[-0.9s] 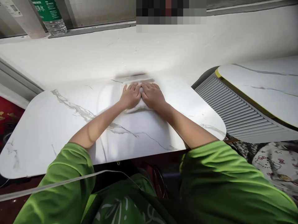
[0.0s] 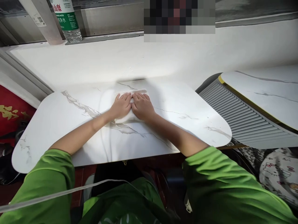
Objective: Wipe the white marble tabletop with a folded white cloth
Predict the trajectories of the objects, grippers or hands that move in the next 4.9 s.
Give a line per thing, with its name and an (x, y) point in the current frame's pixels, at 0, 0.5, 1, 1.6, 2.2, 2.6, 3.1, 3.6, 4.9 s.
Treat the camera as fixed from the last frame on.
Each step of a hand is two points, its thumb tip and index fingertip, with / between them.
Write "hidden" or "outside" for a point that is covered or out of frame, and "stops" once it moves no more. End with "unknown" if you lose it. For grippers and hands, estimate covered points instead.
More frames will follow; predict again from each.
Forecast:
folded white cloth: (131, 106) (128, 90) (127, 115) (119, 131) (111, 93) (111, 100) (104, 139) (96, 112) (72, 148)
left hand: (130, 103)/(133, 96) (126, 86)/(129, 82) (127, 112)/(130, 104) (118, 126)/(121, 116) (107, 89)/(112, 86) (108, 96)/(111, 91) (103, 135)/(108, 123) (94, 108)/(98, 102) (69, 143)/(75, 130)
right hand: (134, 103)/(132, 96) (129, 86)/(128, 83) (129, 112)/(129, 103) (122, 125)/(118, 115) (112, 88)/(109, 86) (112, 96)/(111, 91) (105, 136)/(107, 124) (96, 110)/(96, 104) (69, 149)/(73, 131)

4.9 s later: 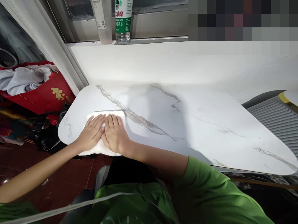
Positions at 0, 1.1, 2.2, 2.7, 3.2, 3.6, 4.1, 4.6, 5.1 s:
folded white cloth: (104, 133) (97, 93) (81, 126) (97, 95) (101, 96) (104, 113) (112, 133) (121, 95) (127, 98)
left hand: (103, 127)/(108, 118) (95, 89)/(99, 85) (80, 121)/(85, 113) (97, 90)/(100, 87) (100, 92)/(104, 88) (101, 111)/(105, 103) (110, 128)/(114, 118) (119, 92)/(122, 88) (125, 94)/(128, 90)
right hand: (102, 132)/(106, 118) (94, 90)/(98, 85) (79, 122)/(83, 113) (97, 91)/(99, 89) (101, 92)/(103, 88) (104, 111)/(104, 103) (112, 131)/(112, 118) (122, 93)/(120, 88) (128, 96)/(127, 90)

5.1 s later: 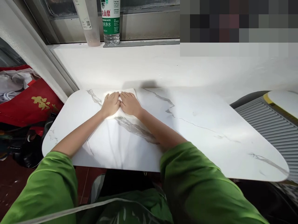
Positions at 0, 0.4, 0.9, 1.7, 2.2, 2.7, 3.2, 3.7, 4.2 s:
folded white cloth: (120, 104) (134, 138) (138, 120) (160, 133) (168, 133) (161, 96) (202, 141) (194, 124) (175, 96)
left hand: (118, 100)/(121, 95) (134, 133)/(136, 122) (138, 117)/(139, 107) (162, 128)/(160, 117) (169, 127)/(168, 116) (161, 91)/(162, 86) (210, 139)/(202, 124) (202, 120)/(197, 110) (178, 90)/(175, 86)
right hand: (121, 101)/(119, 95) (136, 136)/(132, 122) (140, 118)/(137, 108) (163, 130)/(156, 118) (173, 129)/(165, 116) (164, 92)/(159, 86) (211, 140)/(199, 122) (203, 121)/(192, 110) (180, 91)/(172, 86)

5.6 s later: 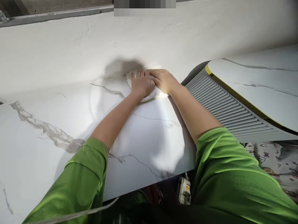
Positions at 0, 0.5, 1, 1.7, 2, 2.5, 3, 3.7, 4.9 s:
folded white cloth: (147, 85) (148, 90) (153, 148) (125, 93) (124, 93) (122, 137) (114, 166) (95, 101) (83, 170)
left hand: (149, 79)/(149, 71) (149, 86)/(149, 78) (160, 146)/(152, 126) (122, 89)/(122, 81) (121, 88)/(121, 81) (121, 134)/(121, 118) (115, 163)/(114, 141) (92, 98)/(94, 90) (79, 169)/(84, 147)
right hand: (150, 79)/(142, 73) (153, 88)/(145, 80) (162, 145)/(149, 126) (126, 88)/(119, 83) (126, 88)/(119, 82) (126, 134)/(118, 119) (119, 163)/(110, 142) (96, 97)/(93, 91) (84, 166)/(80, 146)

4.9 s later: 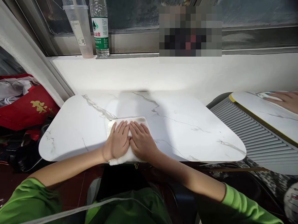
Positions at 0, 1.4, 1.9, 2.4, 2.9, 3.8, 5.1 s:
folded white cloth: (129, 140) (106, 142) (102, 104) (99, 107) (70, 141) (83, 103) (89, 107)
left hand: (129, 136)/(131, 126) (105, 140)/(109, 129) (101, 101)/(103, 97) (98, 104)/(100, 100) (67, 137)/(73, 126) (81, 100)/(86, 96) (87, 105)/(91, 100)
right hand: (131, 137)/(127, 125) (106, 141)/(104, 129) (103, 103)/(102, 97) (100, 106)/(100, 99) (67, 140)/(71, 126) (82, 100)/(85, 96) (89, 106)/(89, 100)

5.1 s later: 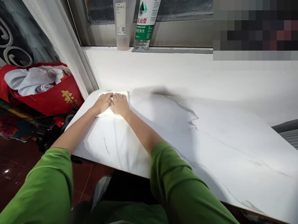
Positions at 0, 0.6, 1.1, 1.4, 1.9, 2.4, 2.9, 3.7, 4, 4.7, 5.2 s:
folded white cloth: (112, 103) (121, 106) (131, 152) (136, 124) (146, 99) (153, 129) (170, 149) (175, 107) (191, 135) (197, 123) (190, 106)
left hand: (110, 100)/(115, 96) (119, 104)/(123, 98) (129, 148)/(132, 136) (135, 121)/(138, 112) (145, 94)/(148, 92) (153, 123)/(155, 114) (172, 145)/(176, 133) (175, 103)/(177, 98) (196, 133)/(194, 121) (200, 118)/(200, 109) (191, 101)/(192, 97)
right hand: (113, 102)/(113, 96) (123, 105)/(123, 98) (131, 152)/(130, 134) (137, 123)/(137, 112) (149, 97)/(147, 91) (157, 125)/(154, 115) (175, 150)/(169, 133) (178, 105)/(175, 97) (199, 135)/(190, 121) (202, 121)/(194, 110) (194, 103)/(188, 96)

